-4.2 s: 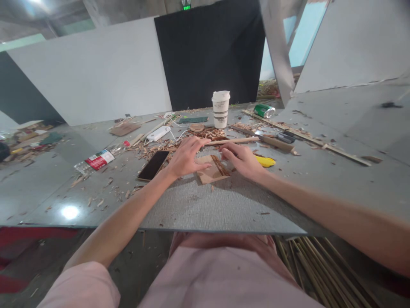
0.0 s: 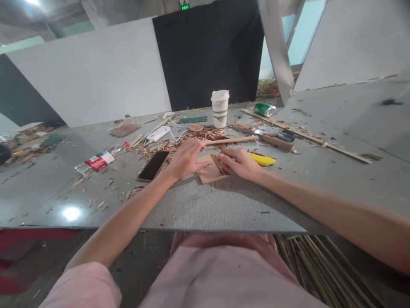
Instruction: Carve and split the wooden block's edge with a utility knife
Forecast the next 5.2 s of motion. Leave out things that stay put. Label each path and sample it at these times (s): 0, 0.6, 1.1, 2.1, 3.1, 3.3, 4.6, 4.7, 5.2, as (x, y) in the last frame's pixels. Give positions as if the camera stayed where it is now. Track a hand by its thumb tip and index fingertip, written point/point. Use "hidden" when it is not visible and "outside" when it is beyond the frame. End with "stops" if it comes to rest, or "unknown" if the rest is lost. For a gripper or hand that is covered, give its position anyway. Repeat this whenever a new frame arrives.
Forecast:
left hand: (212, 163)/(212, 144) (211, 162)/(213, 142) (211, 162)/(214, 141) (200, 154)/(213, 140) (188, 144)/(194, 135) (187, 141)/(192, 135) (184, 142)/(187, 143) (183, 143)/(190, 145) (196, 154)/(198, 154)
right hand: (219, 155)/(228, 166) (218, 155)/(228, 167) (218, 157)/(226, 166) (228, 142)/(224, 149) (231, 136)/(230, 148) (231, 136)/(230, 148) (226, 155)/(228, 161) (229, 160)/(233, 168) (228, 159)/(231, 166)

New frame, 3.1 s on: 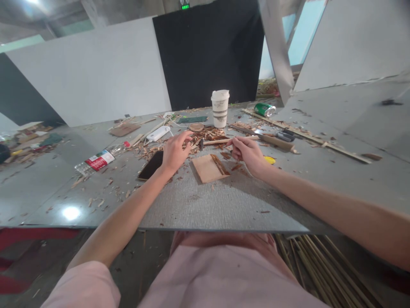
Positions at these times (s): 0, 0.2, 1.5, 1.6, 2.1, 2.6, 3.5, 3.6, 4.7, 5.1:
left hand: (188, 143)/(194, 134) (187, 141)/(192, 134) (184, 142)/(187, 143) (183, 142)/(190, 144) (196, 154)/(198, 153) (194, 150)/(194, 152) (191, 149)/(195, 153) (195, 153)/(197, 157) (207, 160)/(205, 163) (203, 148)/(204, 151)
right hand: (231, 135)/(230, 147) (231, 136)/(230, 148) (226, 154)/(228, 161) (229, 160)/(233, 167) (228, 159)/(231, 165) (228, 150)/(230, 158) (230, 152)/(225, 156) (233, 145)/(227, 150) (232, 143)/(228, 149) (233, 155)/(232, 161)

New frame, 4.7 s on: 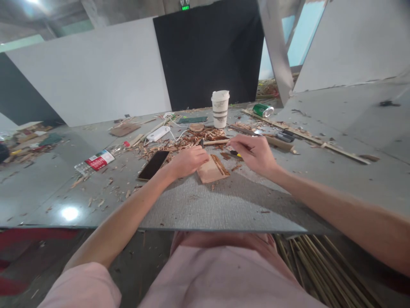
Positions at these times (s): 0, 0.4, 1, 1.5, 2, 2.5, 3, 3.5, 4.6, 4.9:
left hand: (207, 160)/(206, 164) (203, 148)/(204, 151) (213, 165)/(213, 167) (195, 144)/(196, 147) (211, 160)/(211, 162) (200, 148)/(202, 150) (212, 164)/(216, 165) (201, 150)/(204, 153) (194, 147)/(195, 150) (210, 162)/(213, 163)
right hand: (233, 143)/(228, 149) (233, 155)/(232, 161) (238, 138)/(234, 145) (226, 172)/(221, 175) (234, 149)/(231, 155) (226, 182)/(219, 186) (235, 143)/(232, 149) (223, 182)/(215, 187) (220, 169)/(218, 173) (237, 138)/(233, 144)

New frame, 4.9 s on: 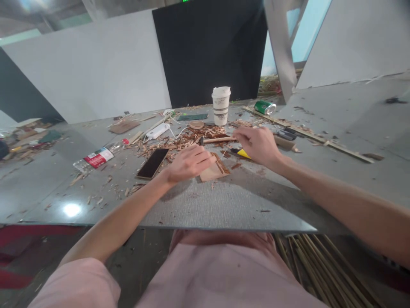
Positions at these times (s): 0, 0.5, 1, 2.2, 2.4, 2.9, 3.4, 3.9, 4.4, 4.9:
left hand: (209, 160)/(212, 161) (203, 154)/(201, 158) (202, 147)/(204, 151) (197, 143)/(201, 145) (198, 141)/(201, 143) (209, 158)/(208, 162) (207, 157)/(206, 162) (207, 159)/(205, 163) (213, 158)/(212, 162) (210, 154)/(212, 157)
right hand: (238, 136)/(233, 142) (226, 162)/(221, 167) (224, 174)/(223, 178) (225, 152)/(228, 159) (226, 160)/(229, 167) (237, 137)/(234, 144) (228, 146)/(226, 152) (229, 146)/(226, 152) (234, 146)/(233, 154) (233, 157)/(232, 162)

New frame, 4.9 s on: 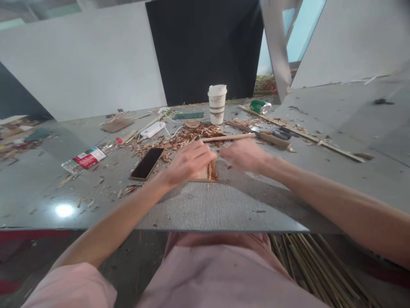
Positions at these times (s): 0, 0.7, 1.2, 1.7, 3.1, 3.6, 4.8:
left hand: (207, 154)/(209, 157) (204, 157)/(204, 159) (195, 143)/(198, 146) (210, 161)/(212, 164) (215, 171)/(208, 180) (213, 172)/(210, 181) (201, 161)/(204, 163)
right hand: (230, 157)/(229, 162) (222, 147)/(225, 155) (220, 167)/(220, 175) (228, 145)/(229, 154) (237, 166)/(240, 170) (239, 170)/(238, 170) (248, 150)/(250, 150)

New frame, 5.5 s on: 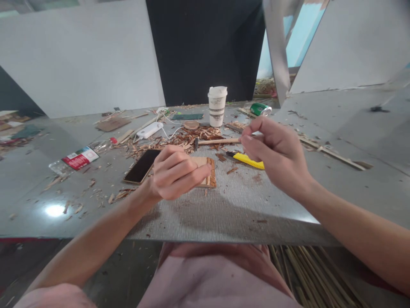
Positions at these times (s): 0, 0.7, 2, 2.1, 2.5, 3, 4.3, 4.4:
left hand: (204, 168)/(206, 173) (206, 166)/(210, 171) (209, 164)/(202, 167) (211, 166)/(203, 169) (211, 170)/(204, 173) (197, 158)/(191, 166) (210, 172)/(204, 180) (210, 170)/(205, 177)
right hand: (241, 138)/(247, 145) (233, 150)/(239, 158) (232, 149)/(235, 154) (231, 150)/(233, 155) (228, 153)/(230, 157) (221, 168)/(224, 176) (225, 155)/(225, 160) (227, 153)/(228, 159)

